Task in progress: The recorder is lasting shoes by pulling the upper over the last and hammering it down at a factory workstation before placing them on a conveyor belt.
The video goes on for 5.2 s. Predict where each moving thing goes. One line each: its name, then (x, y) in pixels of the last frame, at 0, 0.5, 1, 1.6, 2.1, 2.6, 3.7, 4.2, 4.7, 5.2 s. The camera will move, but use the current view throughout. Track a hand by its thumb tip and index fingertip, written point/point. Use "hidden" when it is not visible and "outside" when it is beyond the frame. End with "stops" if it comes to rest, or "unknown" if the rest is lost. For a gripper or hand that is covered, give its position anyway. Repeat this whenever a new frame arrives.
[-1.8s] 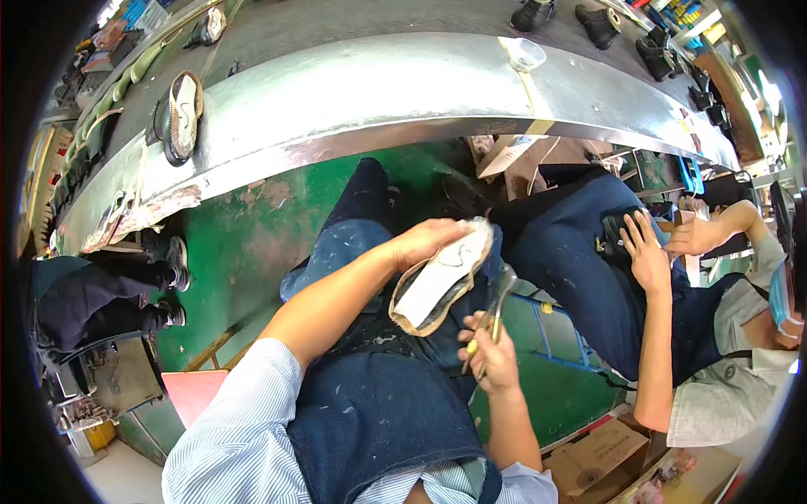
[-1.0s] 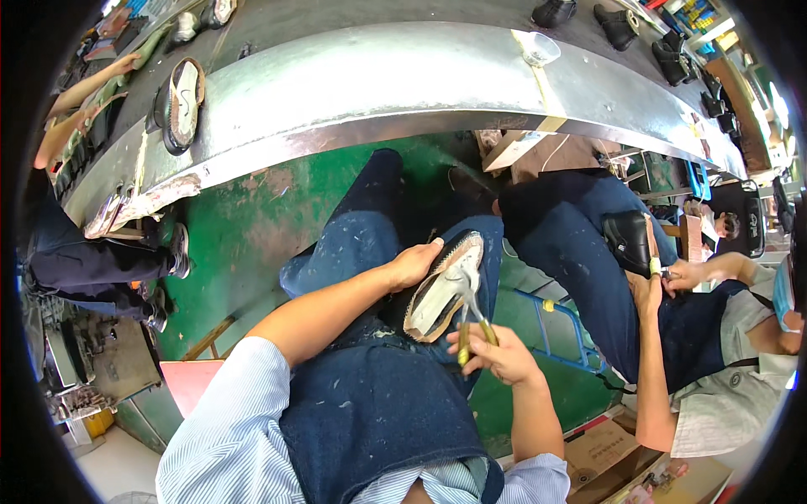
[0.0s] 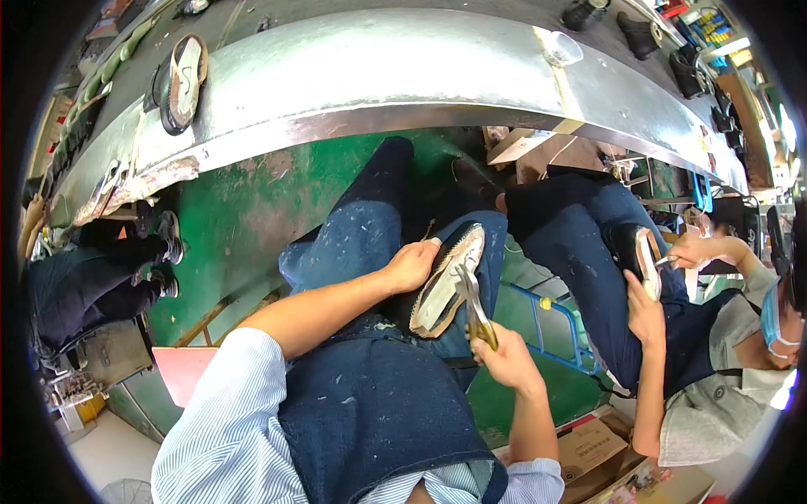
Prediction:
black ankle boot on a last: (445, 280) (455, 283) (458, 284) (459, 277) (457, 277) (451, 276) (450, 270) (453, 264) (436, 262) (447, 269)
lasting pliers with yellow handles: (475, 306) (478, 314) (476, 305) (476, 314) (479, 293) (485, 255) (457, 317) (531, 271) (490, 262) (465, 308)
left hand: (436, 240)/(438, 255) (437, 260)/(442, 253) (439, 265)/(443, 252) (457, 276)/(446, 232) (453, 278)/(461, 235) (446, 277)/(465, 250) (439, 295)/(436, 234) (387, 216)/(442, 223) (428, 270)/(423, 249) (438, 312)/(415, 253)
right hand: (474, 341)/(470, 329) (492, 343)/(495, 310) (491, 339)/(493, 325) (467, 348)/(464, 338) (470, 315)/(462, 314) (486, 273)/(485, 287) (460, 338)/(468, 327) (525, 277)/(498, 264) (474, 290)/(471, 280) (484, 333)/(487, 299)

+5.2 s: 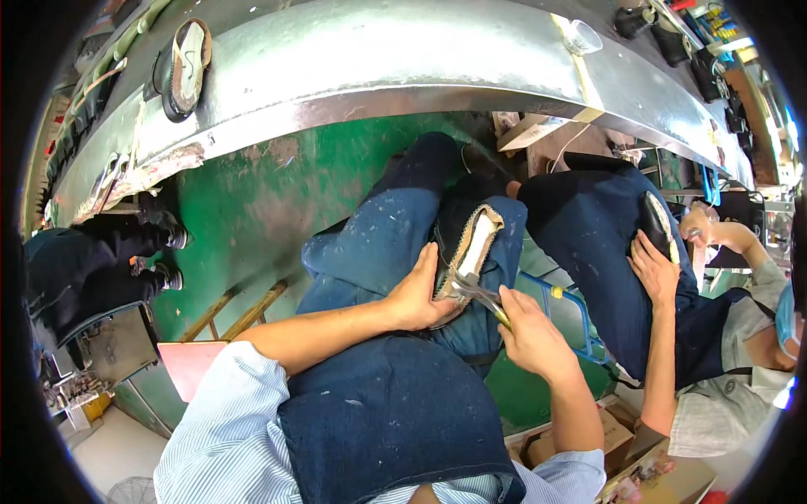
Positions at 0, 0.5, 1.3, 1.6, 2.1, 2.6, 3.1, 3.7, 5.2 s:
black ankle boot on a last: (464, 258) (457, 264) (464, 260) (461, 259) (458, 264) (455, 264) (470, 243) (458, 245) outside
black ankle boot on a last: (183, 69) (183, 69) (183, 69) (183, 69) (183, 69) (183, 69) (183, 69) (183, 69) (199, 57)
lasting pliers with yellow handles: (485, 299) (474, 303) (494, 274) (504, 239) (486, 268) (471, 295) (465, 350) (465, 350) (456, 340)
left hand: (456, 302)/(431, 242) (429, 249)/(431, 244) (455, 279)/(468, 243) (461, 274)/(474, 241) (443, 281)/(424, 248) (442, 291)/(430, 248) (449, 277)/(442, 208) (432, 284)/(433, 201) (211, 38)/(185, 11)
right hand: (503, 323)/(506, 289) (477, 325)/(483, 313) (500, 296)/(503, 284) (505, 266)/(508, 266) (488, 289)/(491, 292) (480, 305)/(485, 308) (484, 347)/(501, 316) (489, 280)/(483, 249) (462, 351)/(474, 337)

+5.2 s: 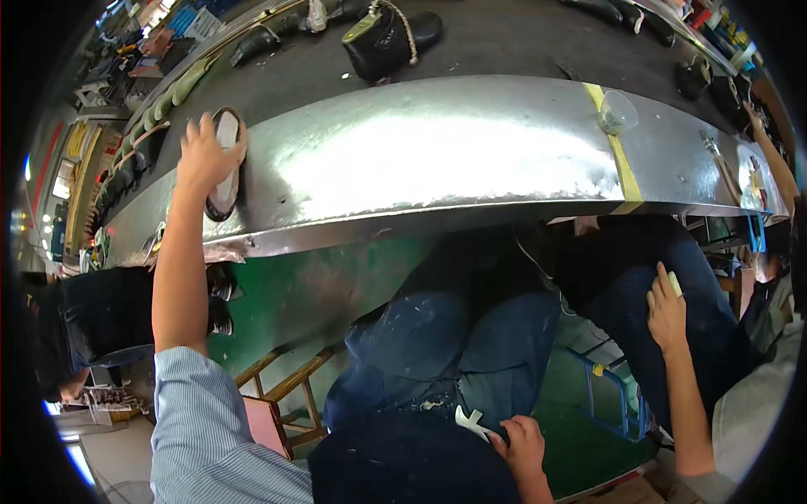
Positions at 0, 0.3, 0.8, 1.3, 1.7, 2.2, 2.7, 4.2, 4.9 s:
black ankle boot on a last: (224, 164) (183, 202) (476, 367) (462, 377) (440, 385) (441, 377) (444, 373) (505, 358) (491, 365)
lasting pliers with yellow handles: (483, 430) (485, 430) (544, 423) (508, 413) (477, 413) (472, 391) (480, 358) (507, 417) (495, 393)
left hand: (234, 141)/(204, 113) (186, 208)/(190, 203) (469, 371)/(457, 323) (485, 344)/(499, 319) (444, 373)/(451, 313) (445, 358)/(454, 320) (453, 346)/(462, 311) (475, 407)/(471, 348) (462, 368)/(473, 346)
right hand: (491, 437)/(503, 425) (494, 436)/(504, 434) (540, 431)/(538, 409) (494, 439)/(494, 422) (470, 445)/(472, 419) (482, 413)/(488, 395) (481, 389)/(489, 374) (517, 441)/(528, 410) (506, 414)/(517, 402)

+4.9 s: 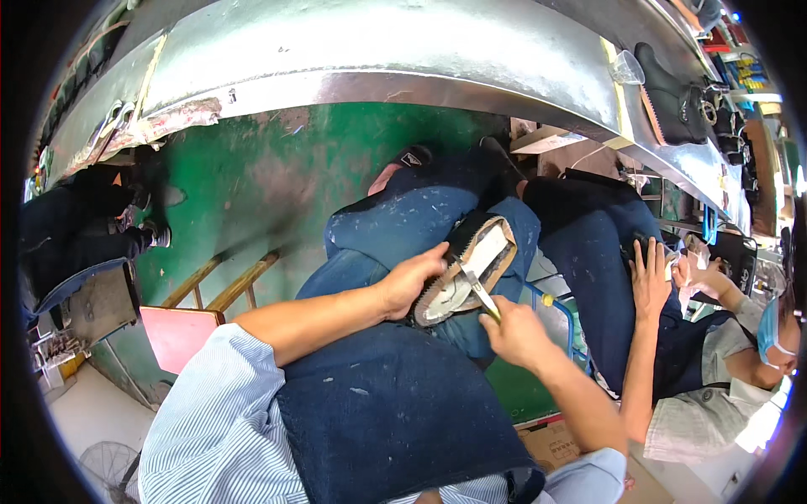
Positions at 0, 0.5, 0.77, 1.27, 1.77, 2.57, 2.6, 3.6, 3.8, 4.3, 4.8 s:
black ankle boot on a last: (465, 268) (475, 261) (473, 259) (470, 259) (468, 261) (468, 253) (470, 253) (482, 264) stops
lasting pliers with yellow handles: (480, 292) (487, 300) (493, 264) (527, 243) (501, 259) (504, 304) (507, 306) (503, 309) (501, 301) (508, 297) (500, 291)
left hand: (444, 263)/(448, 246) (454, 251)/(452, 234) (460, 262)/(466, 228) (467, 267)/(482, 237) (459, 290)/(477, 255) (431, 305)/(439, 242) (428, 301)/(438, 240) (469, 240)/(469, 232) (468, 248)/(470, 234) (471, 249)/(472, 227) (474, 260)/(469, 224)
right hand: (483, 318)/(492, 309) (492, 330)/(504, 297) (493, 291)/(503, 270) (513, 273)/(516, 275) (492, 277)/(500, 279) (507, 313)/(490, 313) (512, 315)/(492, 314) (506, 342)/(518, 312) (507, 331)/(517, 305) (508, 330)/(514, 331) (503, 311)/(508, 298)

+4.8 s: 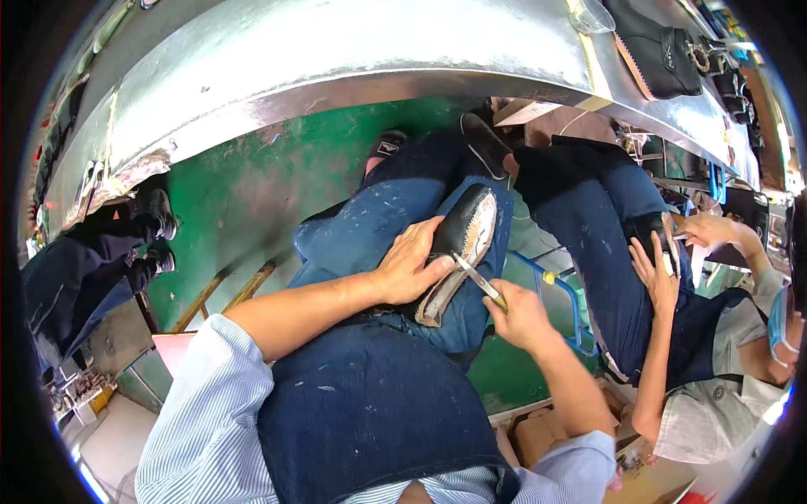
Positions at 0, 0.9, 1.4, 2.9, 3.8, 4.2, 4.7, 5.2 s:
black ankle boot on a last: (458, 252) (451, 243) (450, 244) (435, 244) (430, 238) (439, 238) (433, 246) (429, 251)
lasting pliers with yellow handles: (480, 282) (475, 265) (501, 235) (505, 286) (461, 255) (469, 282) (486, 284) (482, 257)
left hand: (443, 254)/(437, 215) (458, 256)/(475, 213) (457, 255)/(481, 229) (461, 228)/(451, 210) (430, 199)/(441, 209) (447, 213)/(445, 217) (422, 207)/(446, 225) (416, 205)/(446, 229)
right hand: (485, 303)/(490, 289) (462, 288)/(459, 283) (500, 253)/(499, 268) (492, 298)/(480, 294) (460, 283)/(466, 285) (471, 300)/(458, 304) (494, 295)/(469, 295) (458, 283)/(458, 279)

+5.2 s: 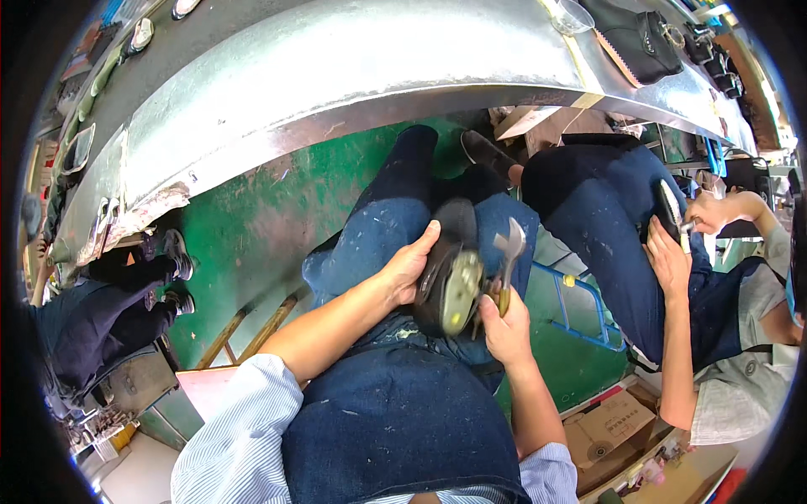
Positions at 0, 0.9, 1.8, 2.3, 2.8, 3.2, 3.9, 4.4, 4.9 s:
black ankle boot on a last: (449, 271) (432, 260) outside outside outside outside stops
black ankle boot on a last: hidden outside outside outside outside outside outside outside (448, 303)
lasting pliers with yellow handles: (504, 267) (512, 278) (513, 234) (513, 228) (514, 225) (514, 228) (513, 231) (498, 234) (496, 284)
left hand: (435, 224)/(466, 244) (416, 214)/(437, 203) outside outside outside outside outside (136, 35)/(161, 35) (414, 232)/(414, 206)
right hand: (484, 294)/(483, 291) (499, 295)/(494, 293) (509, 246)/(498, 270) (507, 238)/(497, 252) (511, 230)/(498, 244) (511, 229)/(497, 241) (512, 237)/(499, 247) (500, 250)/(477, 257) (473, 343)/(466, 301)

